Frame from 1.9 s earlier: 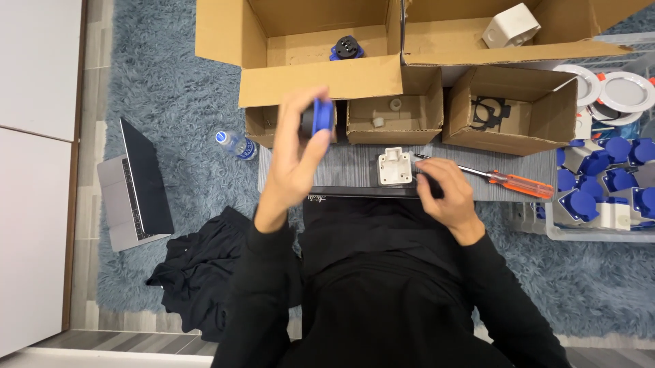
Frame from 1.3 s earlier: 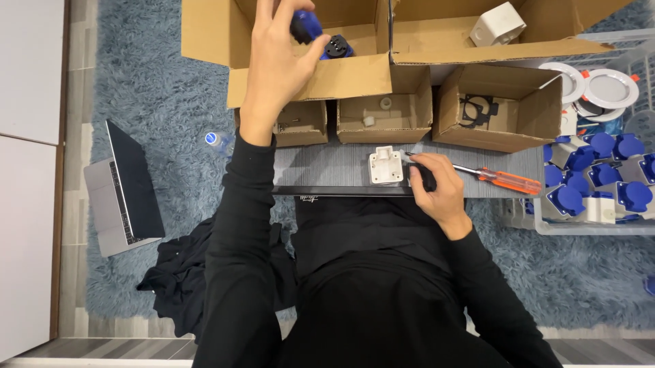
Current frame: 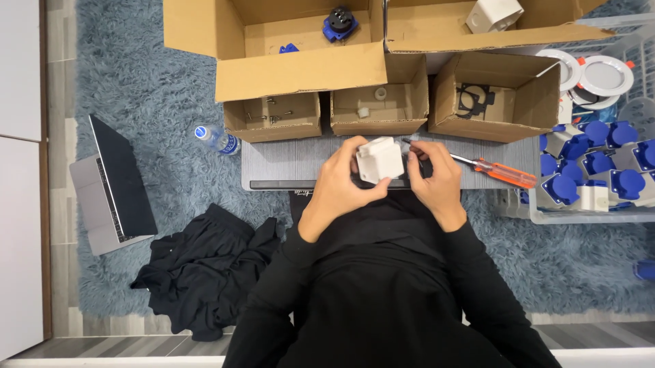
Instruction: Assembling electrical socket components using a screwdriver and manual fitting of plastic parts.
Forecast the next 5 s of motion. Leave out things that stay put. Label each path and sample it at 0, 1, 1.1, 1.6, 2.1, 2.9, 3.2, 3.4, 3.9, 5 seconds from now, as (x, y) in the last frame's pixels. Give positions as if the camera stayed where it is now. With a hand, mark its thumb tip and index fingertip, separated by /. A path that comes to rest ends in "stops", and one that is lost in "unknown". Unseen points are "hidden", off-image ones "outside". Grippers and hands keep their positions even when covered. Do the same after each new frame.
white plastic socket housing: (379, 160) (374, 175) (374, 175) (380, 167) stops
left hand: (392, 183)/(368, 143) (385, 191)/(378, 152) (386, 191)/(379, 151) (387, 186)/(376, 147) (389, 184)/(380, 141) stops
right hand: (411, 150)/(412, 144) (402, 156)/(395, 154) (399, 160)/(396, 149) (403, 165)/(404, 155) (399, 172)/(395, 170) stops

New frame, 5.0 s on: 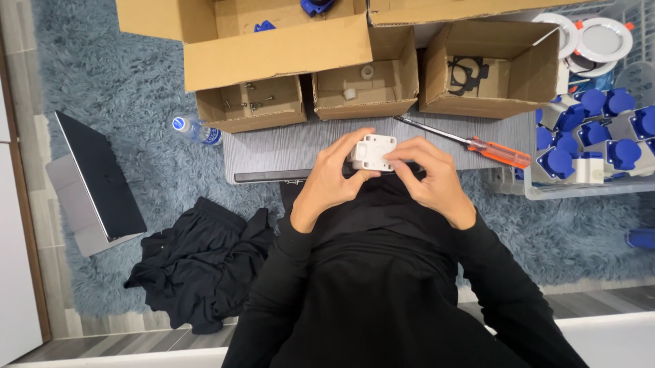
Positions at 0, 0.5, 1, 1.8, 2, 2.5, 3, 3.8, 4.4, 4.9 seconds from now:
left hand: (382, 174)/(374, 129) (379, 174)/(373, 133) (377, 176)/(371, 134) (379, 176)/(372, 133) (378, 176)/(373, 134) (379, 175)/(373, 132) (378, 176)/(372, 132) (378, 172)/(363, 138) (375, 172)/(369, 137) (376, 173)/(371, 136)
right hand: (393, 159)/(387, 156) (381, 140)/(376, 135) (379, 139)/(373, 134) (378, 139)/(372, 134) (380, 139)/(374, 136) (376, 143)/(371, 141) (386, 143)/(381, 139) (400, 141)/(402, 134) (395, 146)/(399, 137) (377, 153)/(379, 147)

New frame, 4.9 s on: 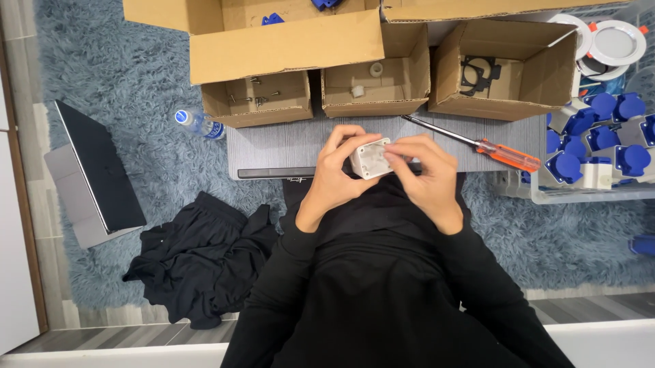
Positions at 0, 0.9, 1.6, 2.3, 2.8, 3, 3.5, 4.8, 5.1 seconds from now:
right hand: (385, 152)/(387, 146) (375, 150)/(368, 148) (379, 152)/(373, 151) (384, 155)/(377, 155) (377, 159)/(369, 158) stops

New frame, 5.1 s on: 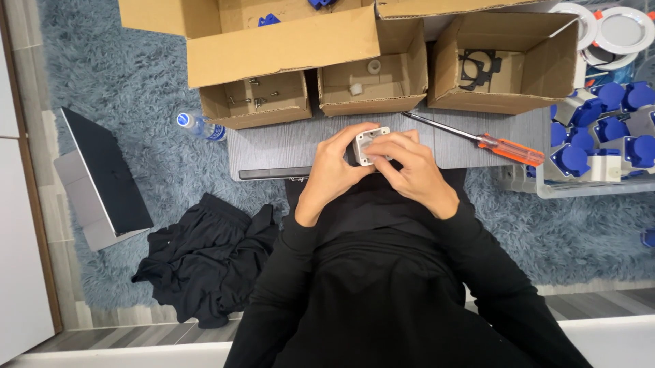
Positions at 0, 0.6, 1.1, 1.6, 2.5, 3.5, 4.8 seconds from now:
right hand: (371, 155)/(364, 153) (374, 158)/(366, 156) (372, 156)/(365, 154) (373, 159)/(366, 158) (372, 157)/(365, 157) (401, 139)/(398, 135) (397, 129)/(398, 127)

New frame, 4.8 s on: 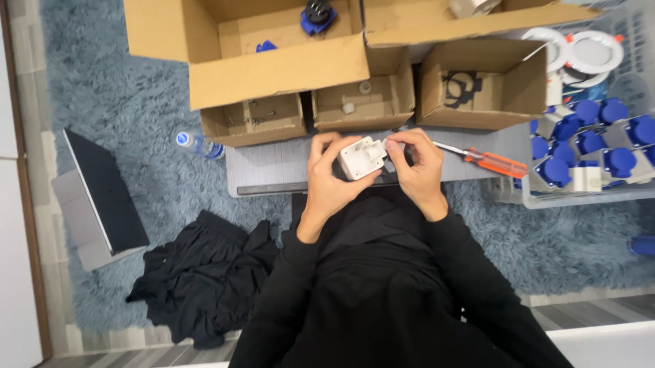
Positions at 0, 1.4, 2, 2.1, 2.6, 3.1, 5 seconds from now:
white plastic socket housing: (362, 157) (371, 168) (404, 161) (446, 120) outside outside (516, 1)
left hand: (376, 174)/(358, 140) (373, 186)/(357, 130) (385, 193)/(368, 134) (385, 187)/(378, 144) (381, 182)/(382, 155) (382, 183)/(383, 157) (390, 184)/(390, 162)
right hand: (388, 141)/(388, 139) (368, 185)/(373, 149) (397, 182)/(397, 143) (426, 147)/(446, 81) (532, 1)/outside (486, 4)/outside outside

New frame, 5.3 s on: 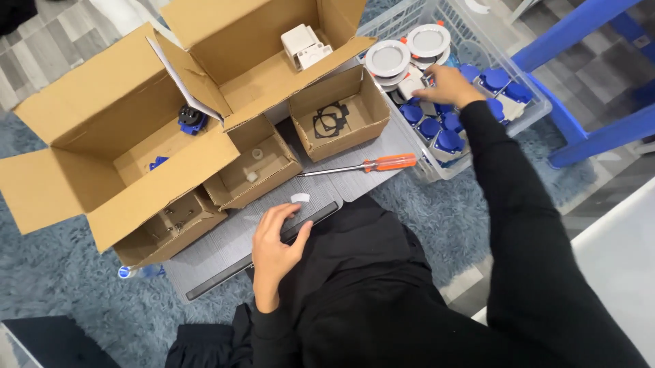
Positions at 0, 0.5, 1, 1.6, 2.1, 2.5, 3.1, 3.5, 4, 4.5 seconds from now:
assembled white socket with blue cap: (412, 84) (423, 79) (377, 179) (279, 226) (273, 222) (277, 222) (280, 225) (276, 222) (278, 224) (275, 219)
left hand: (309, 224)/(299, 208) (308, 225)/(298, 208) (301, 226)/(290, 207) (286, 223)/(282, 211) (296, 215)/(273, 220) (278, 224)/(283, 216) (284, 222)/(291, 212) (285, 217)/(280, 207) (277, 222)/(284, 214) (291, 214)/(278, 209)
right hand: (416, 94)/(428, 74) (416, 89)/(434, 68) (371, 208)/(372, 154) (293, 237)/(279, 204) (291, 234)/(276, 201) stops

